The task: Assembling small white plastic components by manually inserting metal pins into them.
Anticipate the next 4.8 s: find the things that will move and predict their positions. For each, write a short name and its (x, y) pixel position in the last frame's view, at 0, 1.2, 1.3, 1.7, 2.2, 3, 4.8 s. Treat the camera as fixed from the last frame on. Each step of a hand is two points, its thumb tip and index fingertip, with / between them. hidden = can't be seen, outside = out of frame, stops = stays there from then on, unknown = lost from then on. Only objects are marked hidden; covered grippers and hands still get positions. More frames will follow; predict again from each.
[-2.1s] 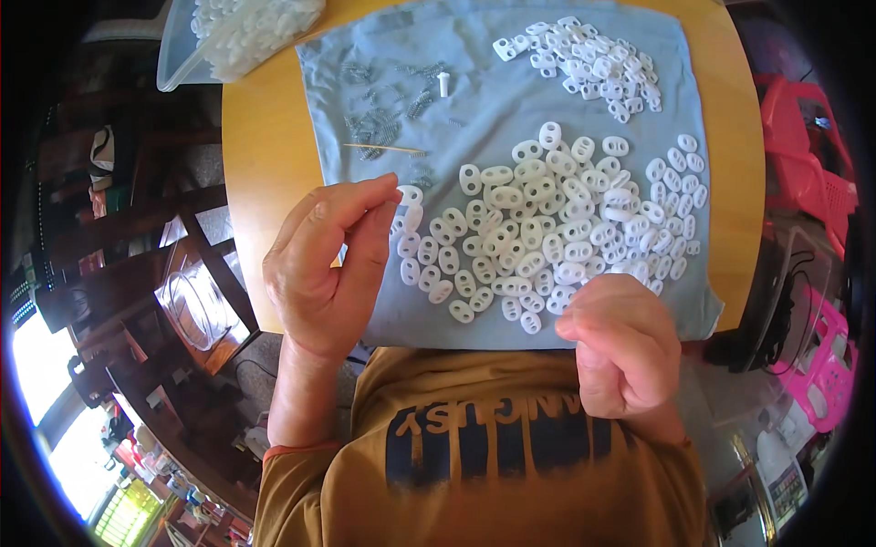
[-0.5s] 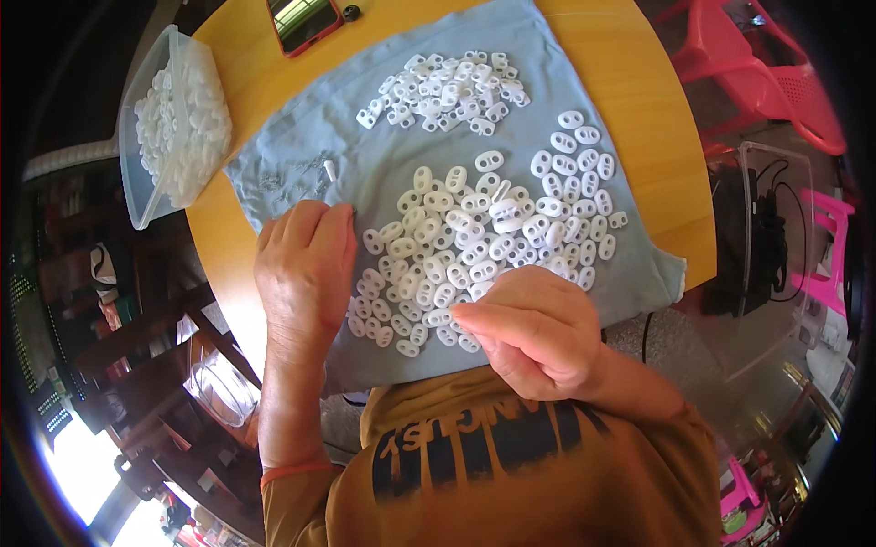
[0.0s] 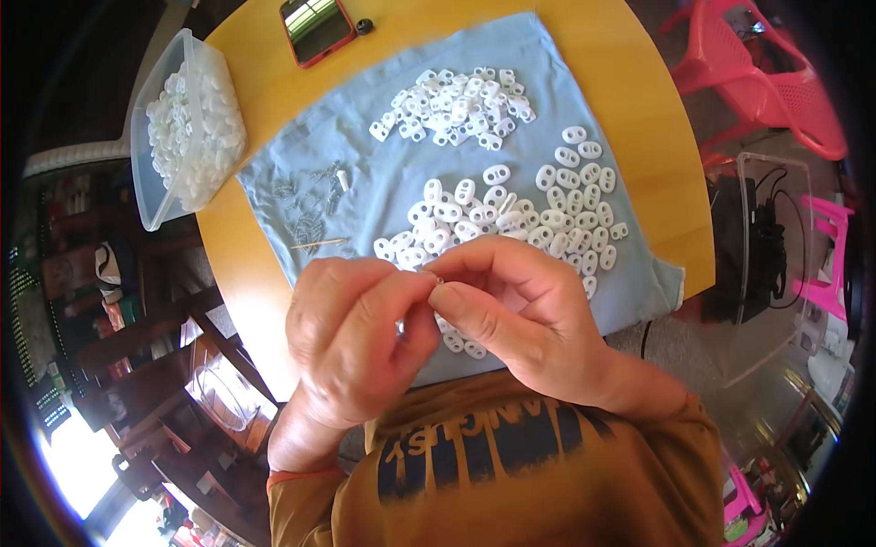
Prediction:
small metal spring: (438, 280) (500, 264) (502, 260) (473, 275) (459, 295) (443, 298) (417, 282)
small white cord-lock plunger: (379, 131) (380, 148) (418, 209) (461, 278) (443, 295) (432, 301) (403, 289)
left hand: (409, 291)/(419, 277) (383, 162)/(367, 156) (408, 213)/(390, 207) (455, 305)/(449, 284) (427, 309)/(436, 271) (423, 313)/(419, 287) (397, 303)/(396, 282)
right hand: (444, 299)/(433, 276) (526, 266)/(509, 261) (531, 263)/(511, 255) (496, 271)/(477, 258) (478, 294)/(463, 278) unknown

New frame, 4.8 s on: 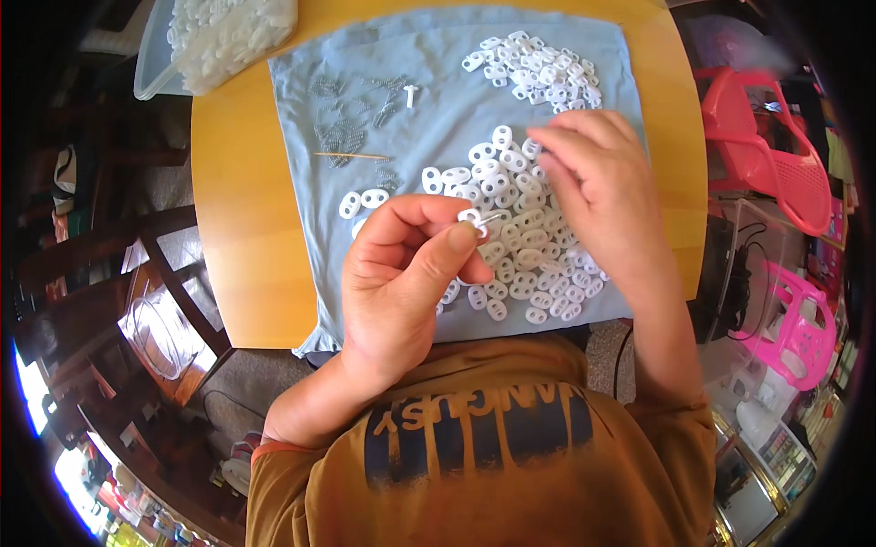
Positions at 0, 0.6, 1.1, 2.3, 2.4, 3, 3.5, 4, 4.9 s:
small metal spring: (491, 217) (463, 221) (494, 230) (499, 228) (502, 227) (498, 230) hidden hidden hidden
small white cord-lock plunger: (472, 222) (446, 225) (473, 229) (480, 232) (481, 232) (481, 234) (497, 239) (503, 255) (507, 268)
white oval cord-lock housing: (531, 148) (522, 146) (525, 188) (514, 216) (518, 212) (511, 220) (513, 227) (513, 240) (517, 256)
left hand: (463, 235)/(463, 213) (435, 236)/(436, 214) (457, 244)/(460, 202) (472, 245)/(472, 209) (475, 245)/(475, 209) (472, 243)/(474, 211) (480, 259)/(490, 211) (492, 285)/(495, 207) (493, 297)/(500, 232)
right hand: (555, 152)/(549, 136) (535, 149)/(536, 141) (551, 178)/(524, 155) (529, 231)/(513, 199) (531, 226)/(514, 194) (534, 227)/(513, 194) (533, 237)/(523, 208) (513, 279)/(516, 210) (517, 281)/(513, 223)

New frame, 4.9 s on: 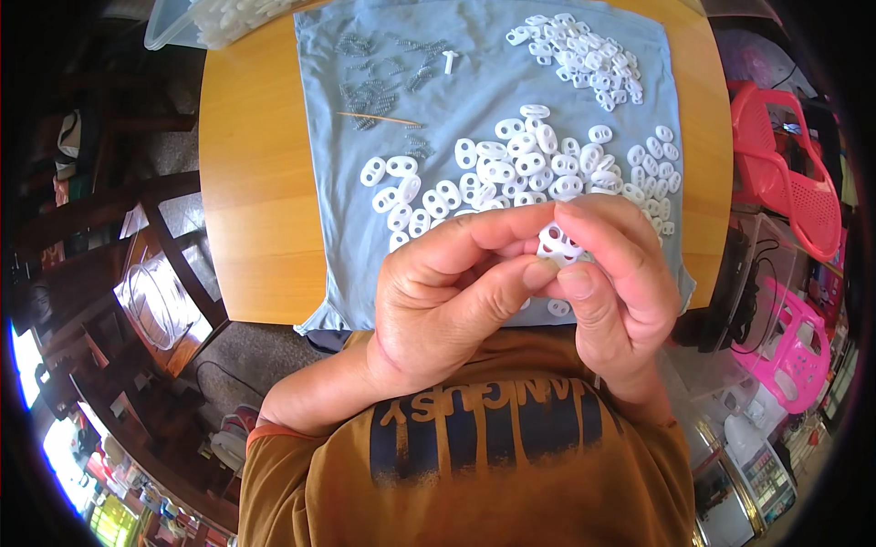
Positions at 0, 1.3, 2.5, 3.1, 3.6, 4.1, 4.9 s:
small white cord-lock plunger: (550, 253) (549, 255) (541, 271) (551, 275) hidden hidden hidden
white oval cord-lock housing: (563, 241) (558, 243) (544, 258) (551, 260) (528, 267) (507, 187) hidden
left hand: (532, 283)/(545, 214) (535, 281)/(547, 205) (518, 296)/(525, 220) (534, 303)/(533, 229) (514, 299)/(509, 246) (480, 212)/(483, 145) (440, 155)/(450, 129)
right hand: (558, 268)/(563, 205) (561, 270)/(560, 210) (545, 281)/(553, 224) (562, 289)/(559, 225) (541, 281)/(530, 237) (542, 283)/(557, 216) (469, 394)/(460, 388)

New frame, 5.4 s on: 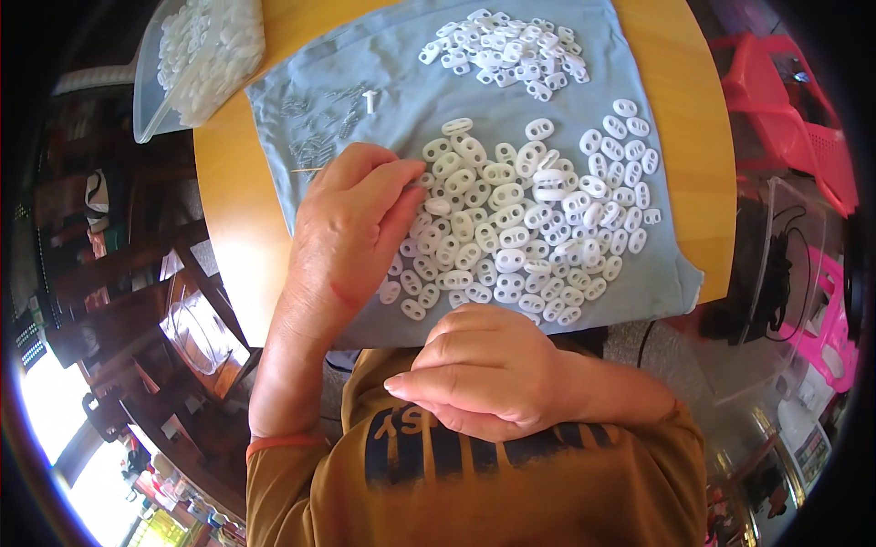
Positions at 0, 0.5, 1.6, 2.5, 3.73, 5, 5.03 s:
small white cord-lock plunger: hidden hidden hidden (352, 298) (374, 292) (332, 273) (333, 272)
left hand: (415, 192)/(414, 170) (494, 145)/(502, 116) (524, 115)/(531, 104) (352, 309)/(345, 288) (370, 301)/(364, 283) (328, 290)/(329, 252) (328, 290)/(329, 253)
right hand: (423, 390)/(402, 386) (427, 392)/(409, 383) (444, 378)/(422, 368) (411, 163)/(393, 146) (380, 166)/(365, 161) (350, 291)/(324, 244) (350, 290)/(325, 241)

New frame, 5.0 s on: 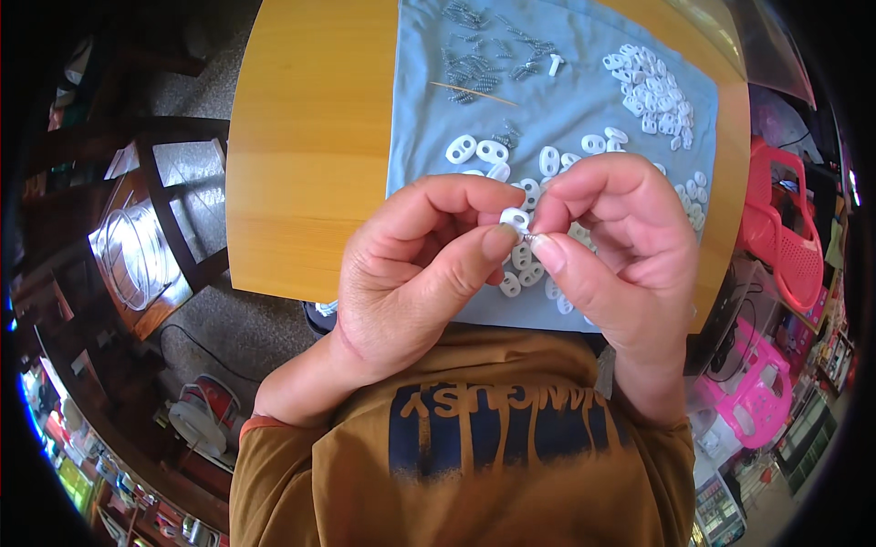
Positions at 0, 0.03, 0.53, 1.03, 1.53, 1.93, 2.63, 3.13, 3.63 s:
small white cord-lock plunger: (515, 222) (515, 221) (512, 221) (520, 243) (526, 258) (529, 258) (524, 252) (526, 251) (510, 232)
small metal spring: (528, 237) (528, 236) (527, 229) (531, 246) (539, 259) (538, 259) (547, 259) (548, 258) (526, 241)
left hand: (502, 240)/(512, 196) (501, 241)/(511, 197) (502, 244)/(509, 201) (500, 257)/(515, 220) (493, 269)/(516, 243) (497, 270)/(519, 244) (509, 266)/(520, 235) (507, 265)/(512, 239) (495, 245)/(501, 215)
right hand: (547, 251)/(559, 190) (547, 251)/(559, 187) (543, 243)/(558, 188) (549, 258)/(559, 235) (548, 264)/(562, 249) (552, 264)/(565, 249) (553, 272)/(559, 247) (562, 266)/(572, 250) (671, 181)/(676, 164)

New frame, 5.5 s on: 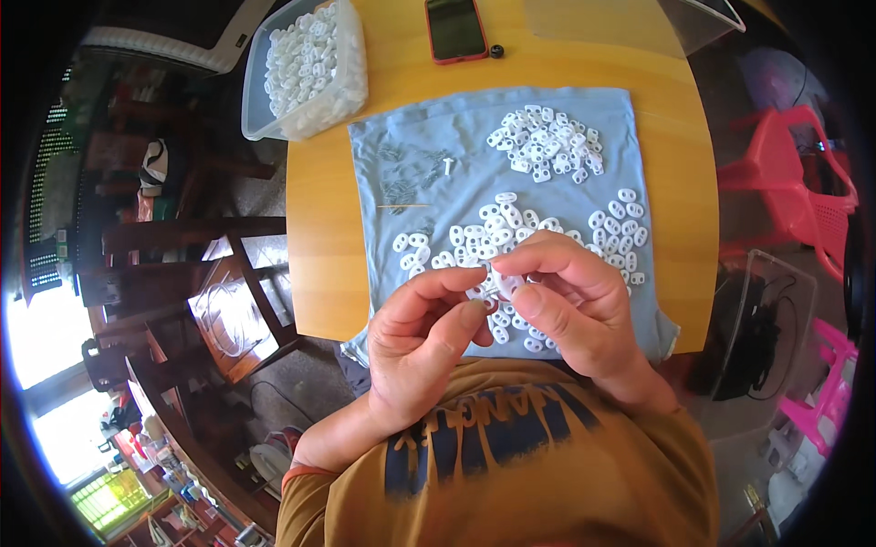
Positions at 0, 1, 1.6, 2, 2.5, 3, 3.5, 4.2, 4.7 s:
small white cord-lock plunger: (482, 289) (467, 291) (478, 292) (486, 294) (486, 303) (486, 326) (492, 315) hidden hidden
white oval cord-lock housing: (508, 284) (474, 284) (489, 281) (491, 284) (499, 293) (499, 312) (504, 304) (498, 321) (493, 324)
left hand: (472, 310)/(474, 271) (461, 305)/(462, 270) (472, 308)/(476, 274) (477, 313)/(482, 263) (473, 324)/(481, 267) (480, 348)/(481, 291) (486, 339)/(489, 275) (491, 343)/(488, 302) (488, 346)/(481, 313)
right hand: (522, 297)/(501, 266) (488, 301)/(465, 263) (502, 293)/(480, 258) (506, 293)/(483, 259) (490, 323)/(478, 255) (492, 336)/(476, 273) (499, 329)/(491, 289) (496, 340)/(493, 304) (487, 349)/(485, 310)

